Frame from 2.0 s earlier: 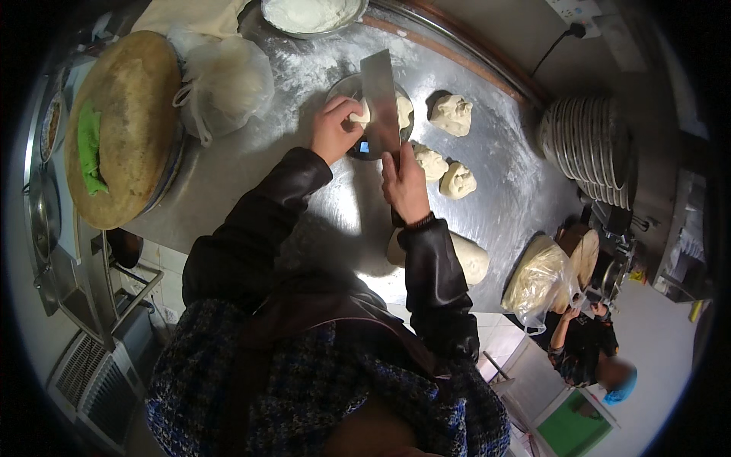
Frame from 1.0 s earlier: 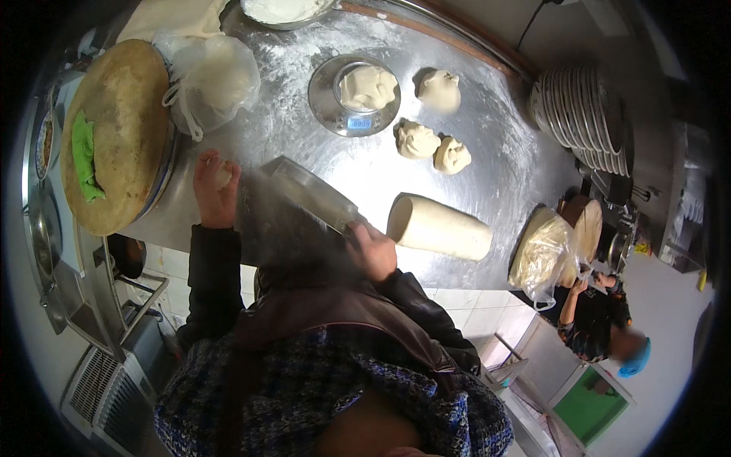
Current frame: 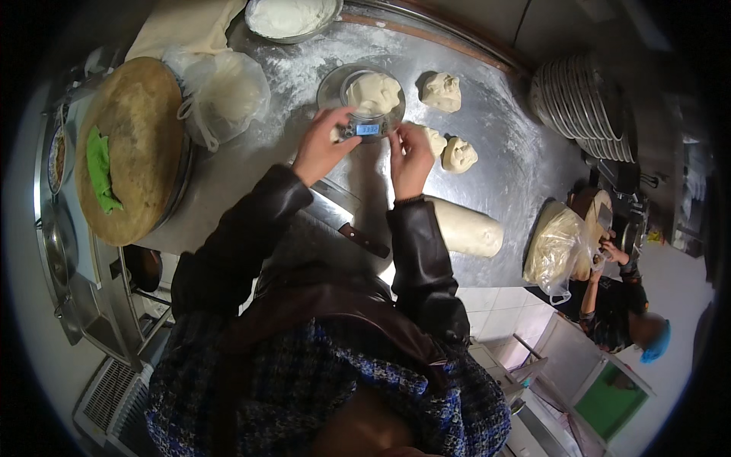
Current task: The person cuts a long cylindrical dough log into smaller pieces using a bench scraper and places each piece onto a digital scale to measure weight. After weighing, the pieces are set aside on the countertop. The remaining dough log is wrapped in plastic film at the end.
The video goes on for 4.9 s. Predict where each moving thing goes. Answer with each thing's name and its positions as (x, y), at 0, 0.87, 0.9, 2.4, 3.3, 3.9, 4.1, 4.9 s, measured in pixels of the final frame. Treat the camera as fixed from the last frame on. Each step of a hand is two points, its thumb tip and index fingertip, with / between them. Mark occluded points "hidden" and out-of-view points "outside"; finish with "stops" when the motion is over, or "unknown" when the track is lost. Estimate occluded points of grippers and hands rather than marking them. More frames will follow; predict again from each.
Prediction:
dough portion: (373, 93) (383, 89) (384, 87) (373, 86) (375, 76) (384, 86) (382, 84) (377, 94)
left hand: (353, 140)/(354, 112) (378, 109)/(400, 93) (379, 108)/(401, 93) (311, 151)/(315, 168) (372, 96)/(393, 76) (377, 97)/(390, 88) (381, 96)/(392, 79) (316, 156)/(314, 176)
right hand: (389, 134)/(396, 127) (382, 107)/(397, 101) (383, 107)/(397, 102) (351, 220)/(351, 214) (380, 94)/(388, 88) (384, 112)/(383, 103) (356, 166)/(350, 156) (329, 213)/(330, 208)

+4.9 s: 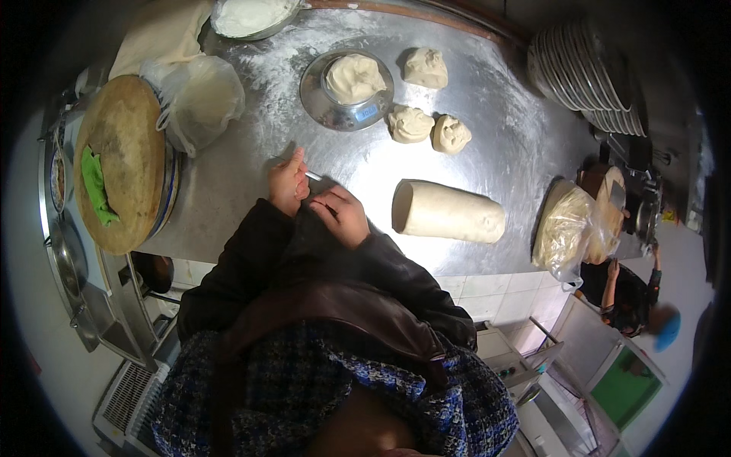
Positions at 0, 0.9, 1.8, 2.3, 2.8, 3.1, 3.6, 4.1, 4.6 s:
dough portion: (355, 78) (355, 78) (359, 65) (353, 66) (353, 66) (353, 66) (345, 64) (352, 69) (352, 69)
small dough scrap: hidden hidden hidden (309, 163) (302, 168) (304, 157) (307, 139) (302, 133) (278, 118)
left hand: (299, 149)/(299, 170) (345, 108)/(340, 90) (360, 83)/(355, 62) (320, 131)/(325, 137) (299, 125)/(304, 143) (288, 123)/(296, 139) (293, 112)/(322, 116) (294, 112)/(306, 108) (282, 110)/(273, 82)
right hand: (315, 206)/(317, 200) (375, 99)/(379, 91) (351, 142)/(348, 129) (320, 181)/(315, 153) (340, 192)/(335, 176) (384, 149)/(385, 133) (335, 80)/(357, 41) (443, 62)/(429, 56) (390, 63)/(392, 52)

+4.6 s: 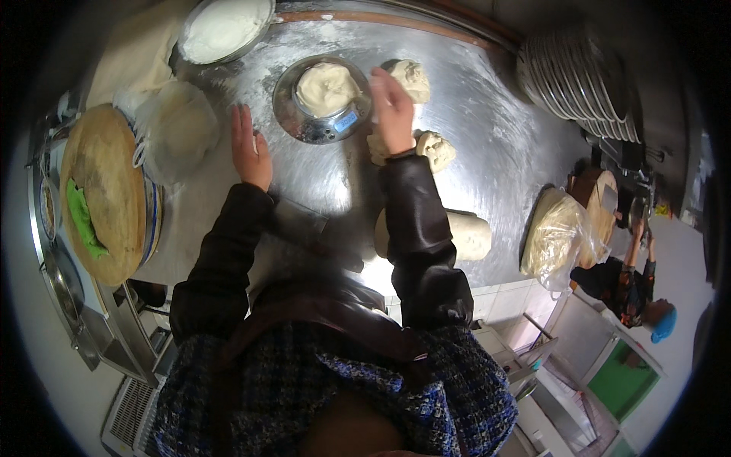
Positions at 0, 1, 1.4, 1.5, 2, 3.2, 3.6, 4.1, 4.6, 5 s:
steel cleaver with wooden handle: (306, 228) (306, 228) (304, 231) (305, 233) (416, 310) (399, 221) (398, 216) stops
dough portion: (327, 88) (459, 156) (469, 161) stops
dough portion: hidden hidden hidden hidden hidden (383, 230) (338, 245) (355, 225) (329, 83) (332, 78)
small dough scrap: (255, 143) (271, 180) (279, 196) (292, 199) hidden hidden hidden hidden hidden hidden
long dough log: (463, 234) (463, 234) (463, 234) (463, 234) (438, 236) (445, 232) stops
left hand: (258, 134)/(246, 106) (297, 146)/(302, 152) (265, 163)/(291, 172) (283, 175)/(308, 172) (406, 227)/(422, 195) (388, 232)/(392, 227) (334, 251)/(348, 230) (365, 228)/(366, 223) (335, 74)/(317, 34) (337, 75)/(328, 37)
right hand: (367, 82)/(369, 67) (471, 145)/(477, 134) (334, 263)/(332, 235) (331, 264)/(328, 241) (400, 339)/(402, 336) (392, 261)/(401, 260) (395, 251)/(400, 246) (393, 250)/(396, 243) (389, 257)/(391, 256) (390, 255)/(393, 248)

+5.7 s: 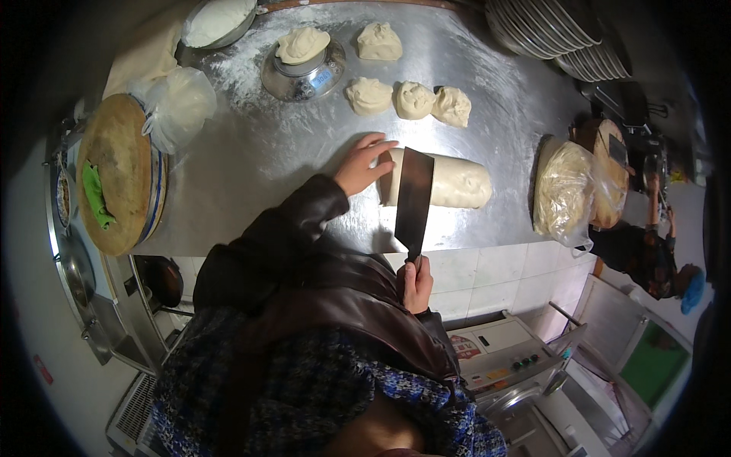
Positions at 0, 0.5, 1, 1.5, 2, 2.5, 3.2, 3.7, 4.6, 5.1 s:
steel cleaver with wooden handle: (413, 206) (417, 210) (403, 216) (395, 192) (399, 165) (385, 178) (341, 192) (330, 188) stops
thin dough slice: hidden hidden hidden (383, 174) (337, 109) (292, 41) hidden hidden hidden hidden
left hand: (384, 163)/(390, 145) (392, 167)/(396, 156) (385, 169)/(389, 160) (379, 174)/(382, 165) (332, 120)/(331, 107) (301, 50)/(291, 35) (276, 83)/(259, 51) (259, 97)/(250, 63) (268, 125)/(257, 101) (264, 127)/(255, 107)
right hand: (407, 264)/(407, 264) (409, 268)/(407, 269) (392, 272)/(393, 273) (378, 245)/(390, 250) (381, 211)/(389, 215) (380, 227)/(385, 229) (366, 241)/(374, 228) (356, 191)/(357, 185) (349, 171)/(350, 164) (364, 221)/(360, 218)

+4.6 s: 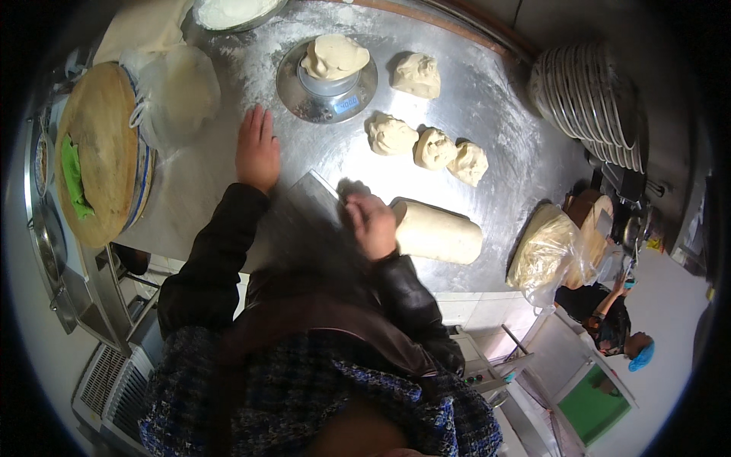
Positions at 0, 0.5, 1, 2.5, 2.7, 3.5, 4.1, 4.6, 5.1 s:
steel cleaver with wooden handle: (323, 206) (323, 206) (323, 206) (323, 206) (323, 206) (363, 281) (414, 265) (411, 248) (397, 250)
dough portion: (335, 57) (335, 57) (335, 57) (453, 80) (457, 94) stops
left hand: (273, 133)/(267, 104) (268, 134)/(262, 109) (255, 133)/(247, 113) (264, 141)/(249, 115) (262, 149)/(249, 124) (393, 216)/(413, 195) (383, 218)/(397, 207) (375, 225)/(384, 212) (366, 228)/(372, 216)
right hand: (352, 206)/(353, 199) (355, 254)/(352, 251) (399, 200)/(394, 193) (452, 70)/(474, 57) (442, 121)/(460, 101) (381, 335)/(390, 309) (406, 313)/(405, 306) (410, 299)/(409, 298) (398, 297)/(404, 296)

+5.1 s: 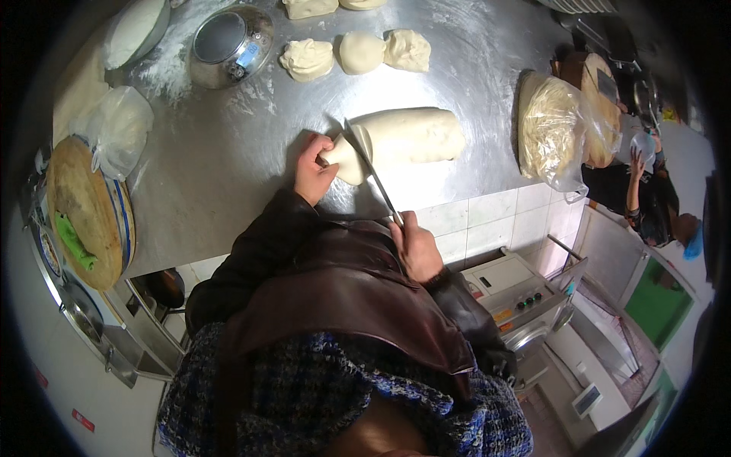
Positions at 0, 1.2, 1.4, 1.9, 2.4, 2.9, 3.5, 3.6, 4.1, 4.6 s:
steel cleaver with wooden handle: (372, 171) (357, 132) (356, 132) (357, 168) (414, 172) (386, 167) (379, 160) (396, 160) (397, 167) (398, 169)
dough portion: (344, 159) (225, 28) (215, 27) stops
long dough log: (409, 136) (409, 136) (409, 136) (409, 136) (427, 137) (417, 139) stops
left hand: (334, 163)/(332, 147) (240, 39)/(224, 10) (213, 15)/outside (291, 132)/(292, 125) (383, 125)/(379, 115) (360, 128)/(360, 120) (365, 127)/(365, 114) (367, 127)/(366, 118) (361, 130)/(357, 116) (371, 136)/(370, 122)
right hand: (390, 222)/(399, 219) (369, 183)/(377, 168) (370, 184)/(377, 170) (381, 220)/(383, 198) (406, 235)/(407, 233) (391, 234)/(398, 225) (387, 231)/(395, 220) (393, 232)/(400, 222) (397, 235)/(400, 230) (396, 235)/(399, 232)

